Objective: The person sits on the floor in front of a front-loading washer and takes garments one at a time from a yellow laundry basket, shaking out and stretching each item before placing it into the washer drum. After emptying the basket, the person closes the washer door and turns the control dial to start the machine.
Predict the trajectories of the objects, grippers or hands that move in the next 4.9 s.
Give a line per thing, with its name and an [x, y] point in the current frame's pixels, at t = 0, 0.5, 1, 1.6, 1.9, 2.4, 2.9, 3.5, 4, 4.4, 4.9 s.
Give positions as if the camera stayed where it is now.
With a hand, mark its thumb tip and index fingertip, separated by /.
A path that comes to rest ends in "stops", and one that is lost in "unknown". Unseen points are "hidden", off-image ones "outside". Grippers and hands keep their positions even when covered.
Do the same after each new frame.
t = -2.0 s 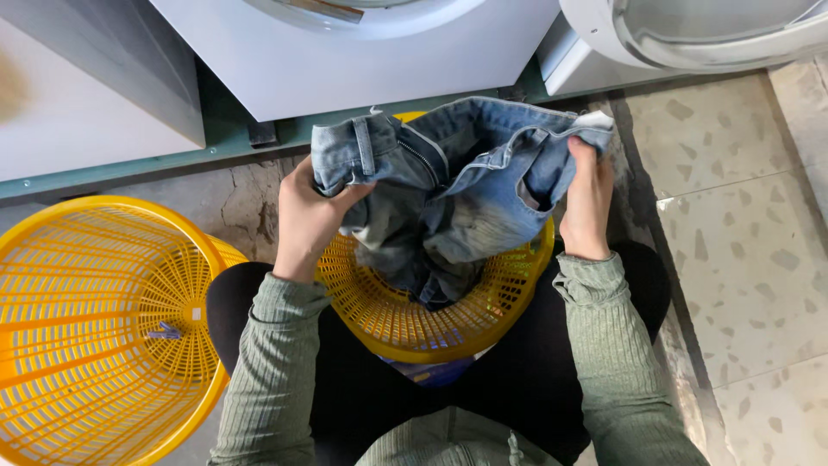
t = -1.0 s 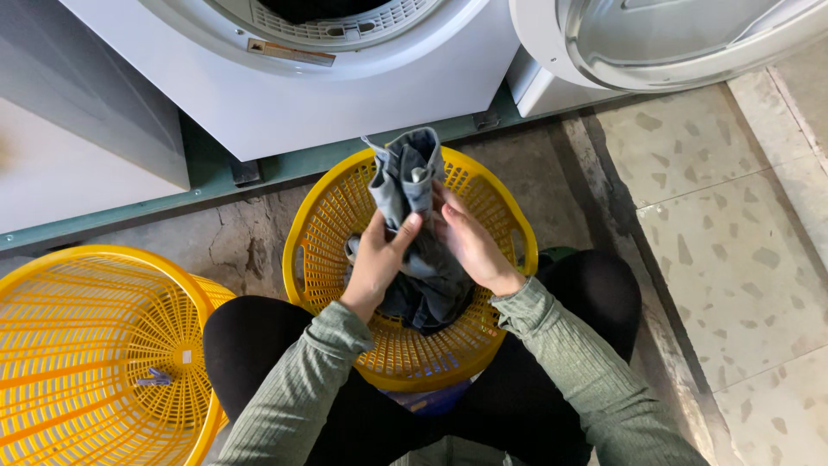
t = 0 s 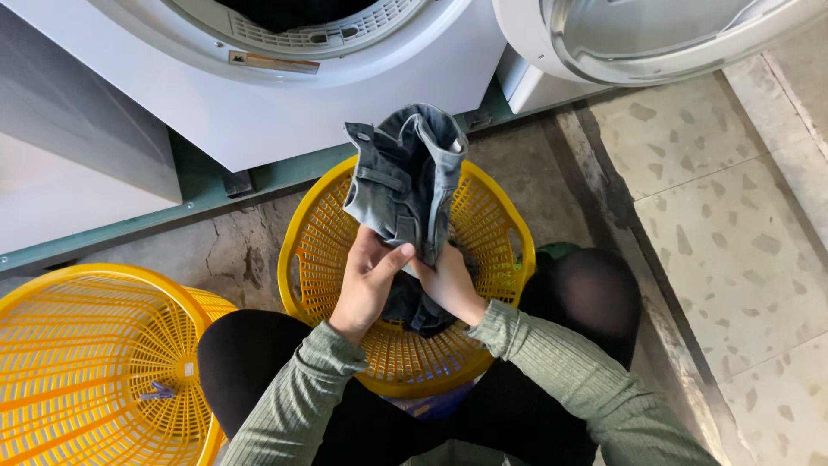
light blue denim jeans: [408, 207] [465, 190] [491, 183] [450, 215] [455, 221] [482, 210] [485, 196] [478, 190] [456, 212] [373, 255] [391, 261]
left hand: [406, 245]/[394, 202] [418, 269]/[381, 206] [398, 258]/[391, 228] [406, 272]/[397, 253] [447, 306]/[437, 269] [413, 285]/[409, 256] [413, 312]/[389, 249] [438, 266]/[426, 229] [383, 291]/[362, 256] [343, 276]/[307, 244] [388, 277]/[363, 243]
right hand: [410, 254]/[413, 236] [481, 210]/[478, 201] [542, 197]/[532, 172] [531, 176]/[496, 168] [518, 181]/[498, 174] [545, 181]/[537, 169] [549, 178]/[543, 168] [544, 219]/[528, 191] [560, 197]/[545, 174] [457, 232]/[453, 247] [400, 324]/[427, 213]

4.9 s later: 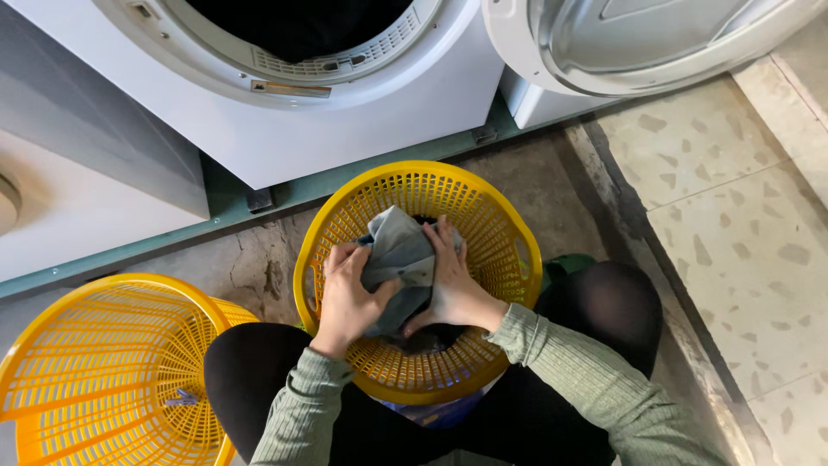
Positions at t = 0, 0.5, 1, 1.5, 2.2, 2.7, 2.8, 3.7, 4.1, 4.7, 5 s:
light blue denim jeans: [397, 269] [391, 239] [453, 257] [449, 266] outside stops
black bra with white cups: hidden hidden hidden hidden [445, 235] [445, 235] [445, 235] [441, 218] [449, 225] [469, 226] [457, 244]
left hand: [394, 284]/[370, 252] [408, 247]/[388, 221] [421, 335]/[382, 223] [431, 290]/[424, 265] [389, 74]/[358, 12] [447, 281]/[440, 263] [449, 294]/[439, 270] [434, 276]/[421, 244] [439, 290]/[433, 270] [449, 270]/[447, 265] [424, 254]/[420, 249]
right hand: [407, 330]/[431, 224] [388, 289]/[441, 203] [479, 245]/[479, 197] [492, 208]/[474, 201] [488, 195]/[494, 165] [479, 225]/[492, 197] [475, 238]/[491, 210] [455, 290]/[466, 254] [453, 292]/[462, 258] [457, 280]/[472, 238] [470, 276]/[481, 231]

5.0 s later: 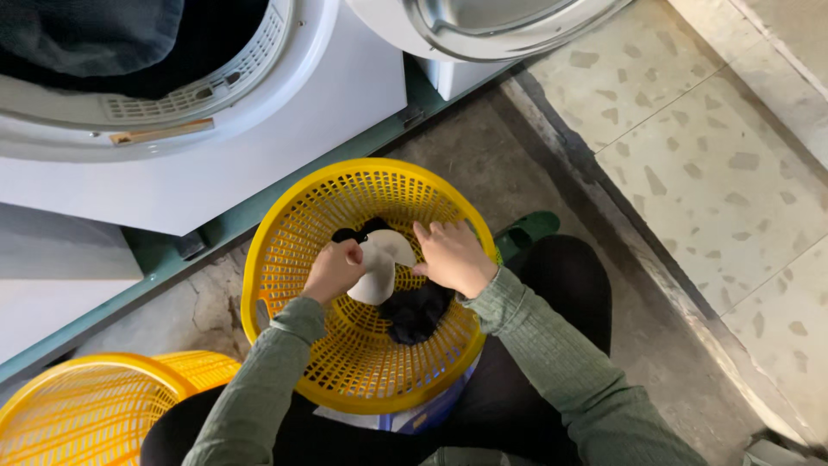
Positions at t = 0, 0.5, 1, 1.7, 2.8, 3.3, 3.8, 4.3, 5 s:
black bra with white cups: [375, 261] [308, 318] [313, 272] [350, 277] [319, 270] [322, 261] [302, 272] [277, 266] [307, 273]
left hand: [366, 263]/[361, 258] [310, 279]/[303, 265] [341, 296]/[338, 266] [355, 264]/[338, 236] [290, 244]/[293, 226] [303, 237]/[297, 243] [299, 273]/[303, 239] [269, 251]/[253, 250] [266, 263]/[255, 248]
right hand: [415, 275]/[418, 225] [384, 255]/[377, 231] [410, 197]/[399, 173] [439, 182]/[409, 169] [409, 204]/[392, 177] [388, 223]/[400, 193] [388, 228]/[388, 185] [401, 222]/[386, 183] [435, 193]/[427, 168]

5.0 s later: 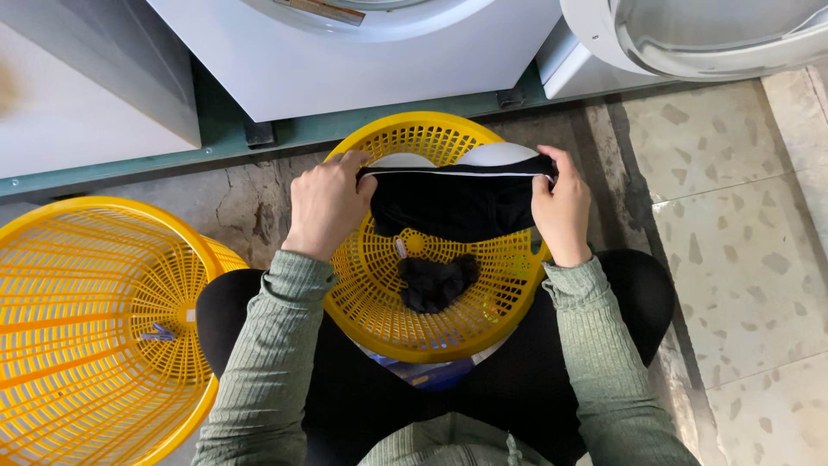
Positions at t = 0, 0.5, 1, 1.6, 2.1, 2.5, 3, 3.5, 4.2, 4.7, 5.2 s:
black bra with white cups: [453, 192] [482, 178] [493, 193] [437, 237] outside hidden hidden hidden hidden hidden hidden
left hand: [369, 176]/[364, 158] [399, 205]/[404, 181] [453, 257]/[433, 159] [442, 248]/[410, 207] outside [457, 192]/[453, 193] [442, 279]/[433, 268] [440, 290]/[427, 284] [409, 279]/[406, 279] [404, 285]/[400, 293] [446, 261]/[437, 265]
right hand: [542, 177]/[544, 150] [557, 156]/[540, 155] [544, 170]/[517, 161] [506, 216]/[528, 188] [509, 211]/[528, 189] [500, 221]/[520, 194] [478, 250]/[484, 212] [473, 254]/[476, 216] [470, 258]/[477, 221] [467, 261]/[473, 224] [466, 252]/[473, 216]

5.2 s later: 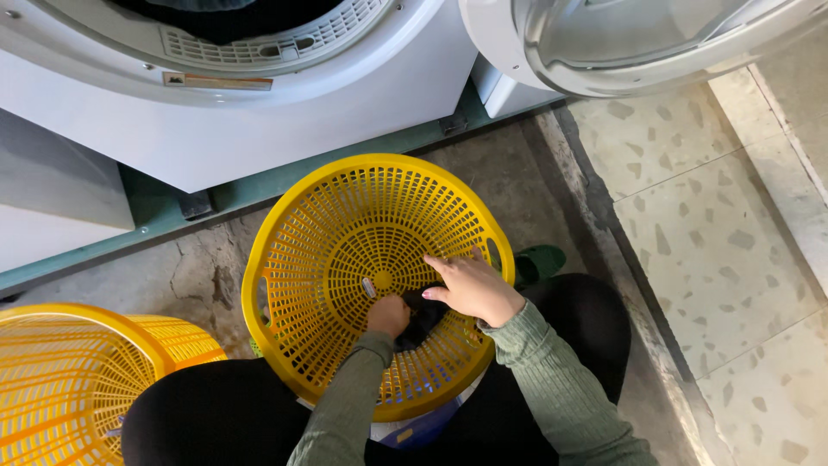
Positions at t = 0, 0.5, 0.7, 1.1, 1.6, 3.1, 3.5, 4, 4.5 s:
small black garment: [419, 317] [387, 313] [375, 296] [376, 275] [387, 276] hidden hidden hidden hidden
left hand: [412, 299]/[405, 304] [393, 303]/[384, 296] [378, 304]/[377, 295] [322, 250]/[325, 242] [393, 292]/[366, 242] [441, 314]/[448, 311] [455, 332]/[454, 325] [438, 337]/[435, 327] [438, 309]/[427, 275]
right hand: [426, 295]/[429, 255] [423, 327]/[406, 256] [395, 320]/[381, 245] [408, 268]/[404, 244] [402, 277]/[393, 251] [421, 302]/[423, 265] [424, 296]/[425, 261] [425, 275]/[428, 240] [674, 81]/[632, 89]

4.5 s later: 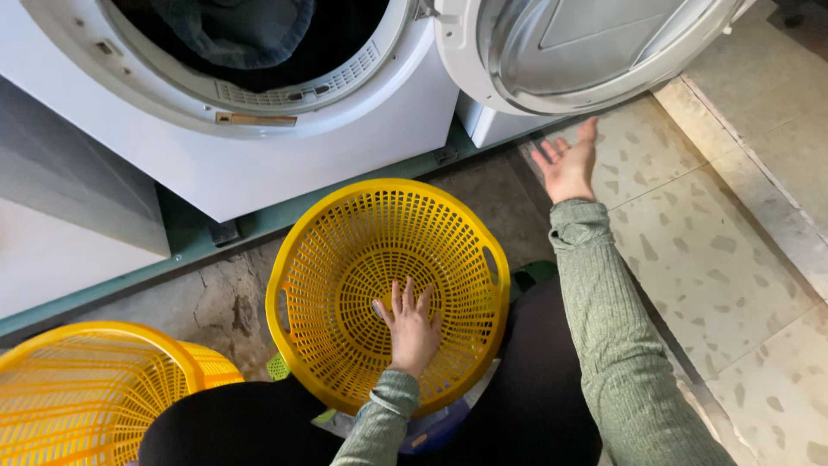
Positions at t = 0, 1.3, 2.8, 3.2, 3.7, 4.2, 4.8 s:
round washer door with glass window: [589, 49] [544, 110] [236, 18] [235, 28] [239, 39] stops
left hand: [441, 308]/[430, 278] [450, 313]/[406, 274] [254, 153]/[175, 118] [261, 141]/[174, 117] [370, 262]/[345, 204] [386, 341]/[371, 287] [397, 351]/[386, 300]
right hand: [606, 96]/[582, 110] [555, 274]/[539, 245] [423, 319]/[419, 295] [422, 325]/[417, 299] [426, 312]/[419, 291] [440, 377]/[429, 354] [456, 374]/[446, 349]

